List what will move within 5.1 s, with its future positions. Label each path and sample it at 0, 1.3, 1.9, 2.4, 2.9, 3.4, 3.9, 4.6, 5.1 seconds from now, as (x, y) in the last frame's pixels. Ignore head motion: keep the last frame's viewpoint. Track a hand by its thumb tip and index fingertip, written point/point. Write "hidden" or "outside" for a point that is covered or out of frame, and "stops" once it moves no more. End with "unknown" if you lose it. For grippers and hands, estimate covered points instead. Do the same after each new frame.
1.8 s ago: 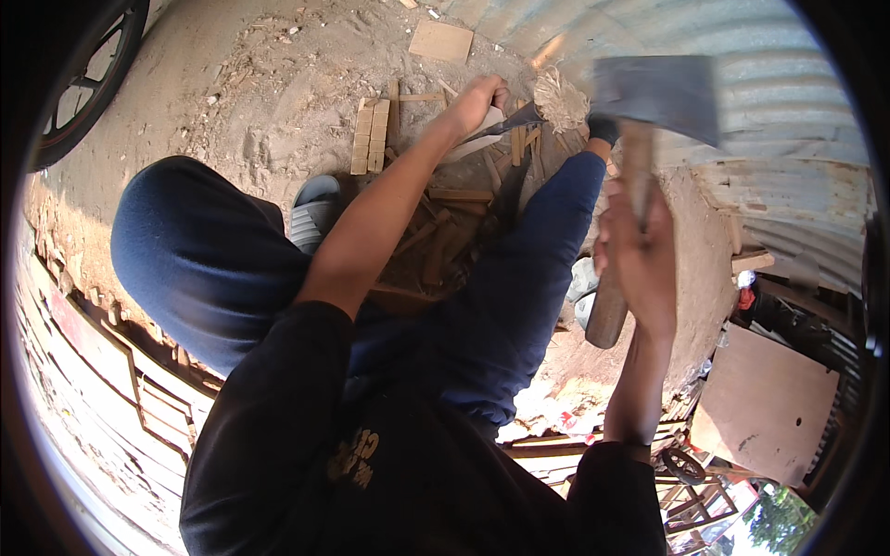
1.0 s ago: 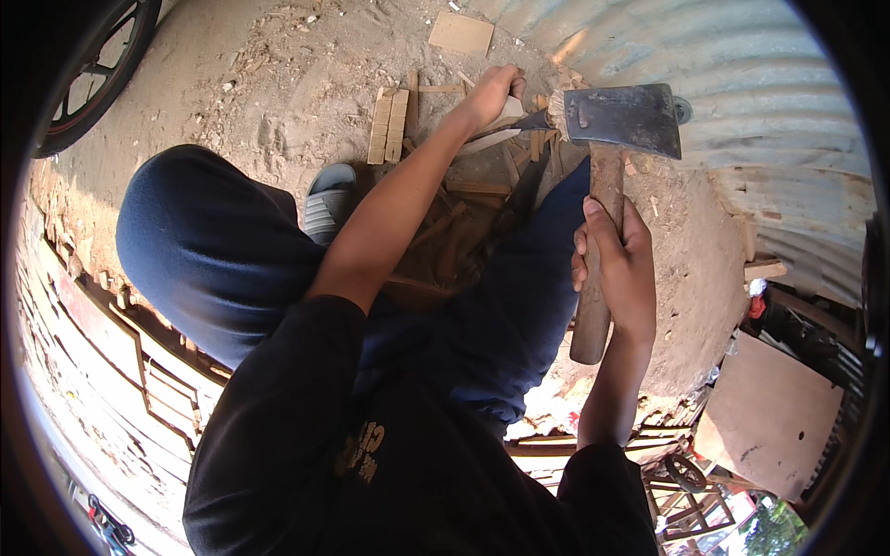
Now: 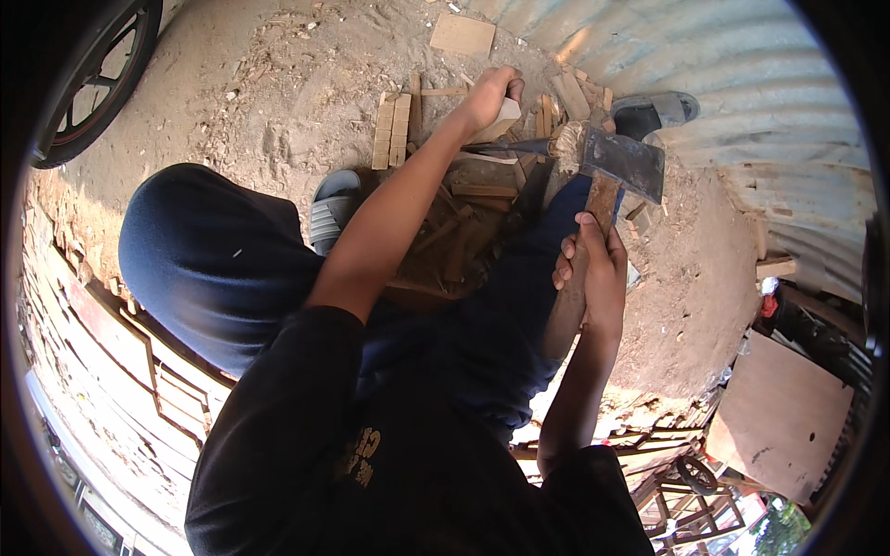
hatchet with wooden handle: (599, 208) hidden (511, 192) stops
metal chisel with frayed wooden end: (528, 147) (528, 147) (528, 147) (528, 147) (526, 155) (576, 167) (576, 181) (650, 169) (586, 74)
pale wooden block: (496, 122) (498, 126) (462, 109) (476, 116) (490, 126) (485, 132) (475, 131) stops
thin flat wood strip: (487, 157) (497, 163) (513, 204) hidden hidden hidden hidden hidden hidden
left hand: (514, 67)/(508, 97) (505, 70)/(504, 100) (451, 42)/(461, 76) (462, 46)/(473, 83) (498, 53)/(507, 109) (473, 65)/(488, 103) (456, 42)/(479, 98) (473, 51)/(505, 101) (486, 48)/(517, 99)
right hand: (586, 216)/(578, 222) (512, 160)/(510, 155) (545, 208)/(533, 205) (491, 179)/(510, 155) (485, 159)/(495, 146) (529, 130)/(512, 131) (527, 143)/(508, 133) (650, 143)/(620, 113) (573, 20)/(563, 21)

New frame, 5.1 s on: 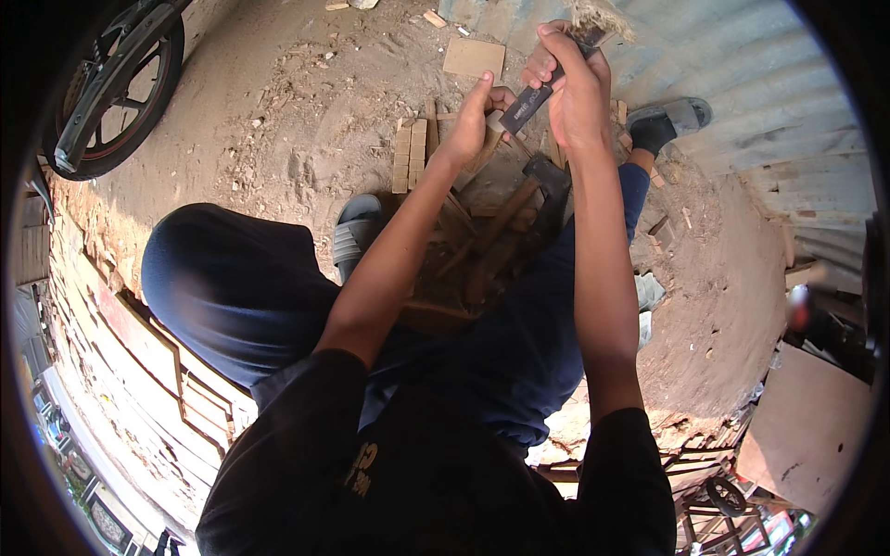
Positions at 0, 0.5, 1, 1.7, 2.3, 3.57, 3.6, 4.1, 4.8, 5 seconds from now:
metal chisel with frayed wooden end: (549, 81) (539, 85) (532, 62) (509, 72) (522, 79) (517, 42) (519, 41) (523, 47) (499, 62) (506, 66)
pale wooden block: (481, 147) (478, 146) (478, 147) (484, 166) (487, 152) (483, 156) (484, 157) (488, 154) (492, 149) (496, 150)
left hand: (480, 69)/(518, 117) (474, 63)/(521, 115) (477, 60)/(523, 115) (501, 102)/(503, 105) (476, 69)/(500, 60) (480, 97)/(497, 87) (480, 97)/(498, 87) (487, 97)/(500, 82) (490, 103)/(496, 99) (496, 105)/(498, 106)
right hand: (550, 31)/(542, 33) (543, 35)/(549, 43) (579, 3)/(541, 23) (509, 8)/(499, 16) (535, 13)/(525, 6) (495, 8)/outside (494, 9)/outside (494, 7)/outside (566, 37)/(547, 24) (545, 140)/(552, 149)

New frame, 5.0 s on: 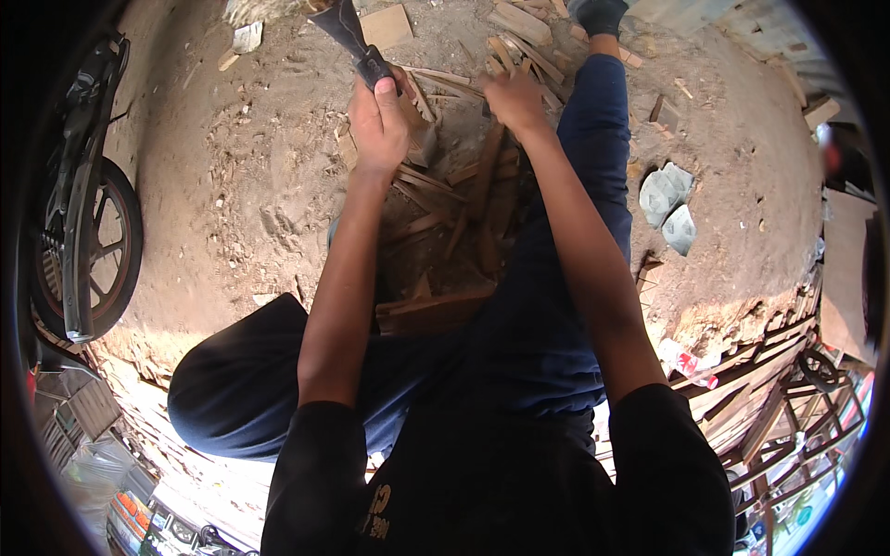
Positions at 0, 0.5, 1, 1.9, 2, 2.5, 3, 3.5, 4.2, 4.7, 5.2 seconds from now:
hatchet with wooden handle: (491, 153) (489, 144) (511, 73) hidden hidden hidden hidden hidden outside outside (367, 268)
metal chisel with frayed wooden end: (353, 42) (345, 43) (413, 45) (442, 22) (437, 25) (436, 26) (430, 42) (457, 40) (462, 49) (453, 68) (446, 107)
pale wooden block: (414, 122) (408, 119) (399, 141) (406, 124) (408, 130) (401, 131) (393, 133) (406, 127) (399, 135) (398, 139) (398, 130)
left hand: (384, 80)/(393, 76) (375, 79)/(397, 79) (396, 78)/(407, 84) (410, 75)/(412, 77) (407, 80)/(409, 80) (409, 82)/(409, 77) (309, 50)/(396, 52) (343, 50)/(420, 73) (334, 49)/(418, 73) (338, 48)/(420, 76) (333, 54)/(413, 72)
right hand: (478, 75)/(494, 80) (475, 141)/(482, 147) (516, 74)/(517, 96) unknown

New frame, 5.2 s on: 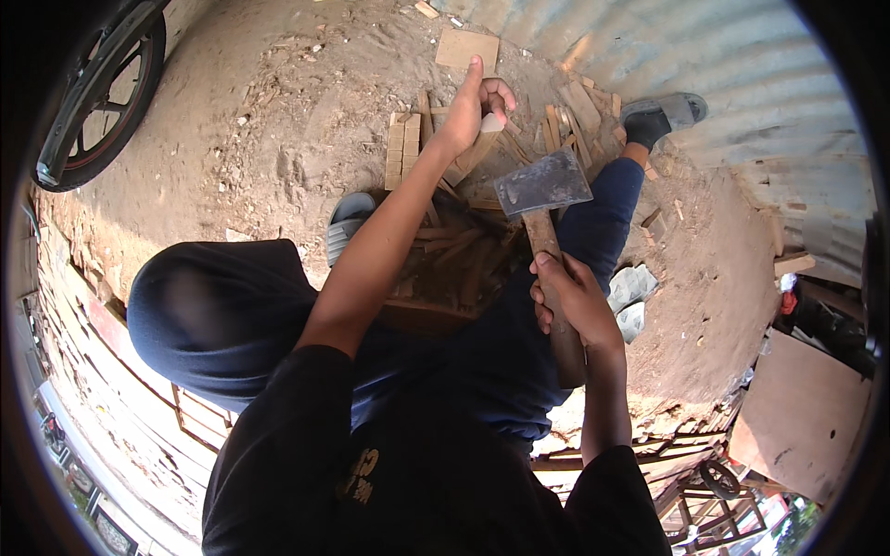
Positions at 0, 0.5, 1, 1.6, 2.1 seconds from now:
hatchet with wooden handle: (544, 240) (546, 201) stops
metal chisel with frayed wooden end: (496, 145) (474, 173) (452, 201) (481, 218) (512, 227)
pale wooden block: (477, 146) (459, 133) stops
left hand: (470, 55)/(512, 108) (415, 42)/(467, 81) (437, 43)/(481, 83) (429, 41)/(472, 79) (450, 45)/(489, 86)
right hand: (538, 256)/(535, 271) (503, 202)/(503, 207) (471, 216)/(474, 210) (482, 230)/(477, 220) (503, 204)/(503, 201)

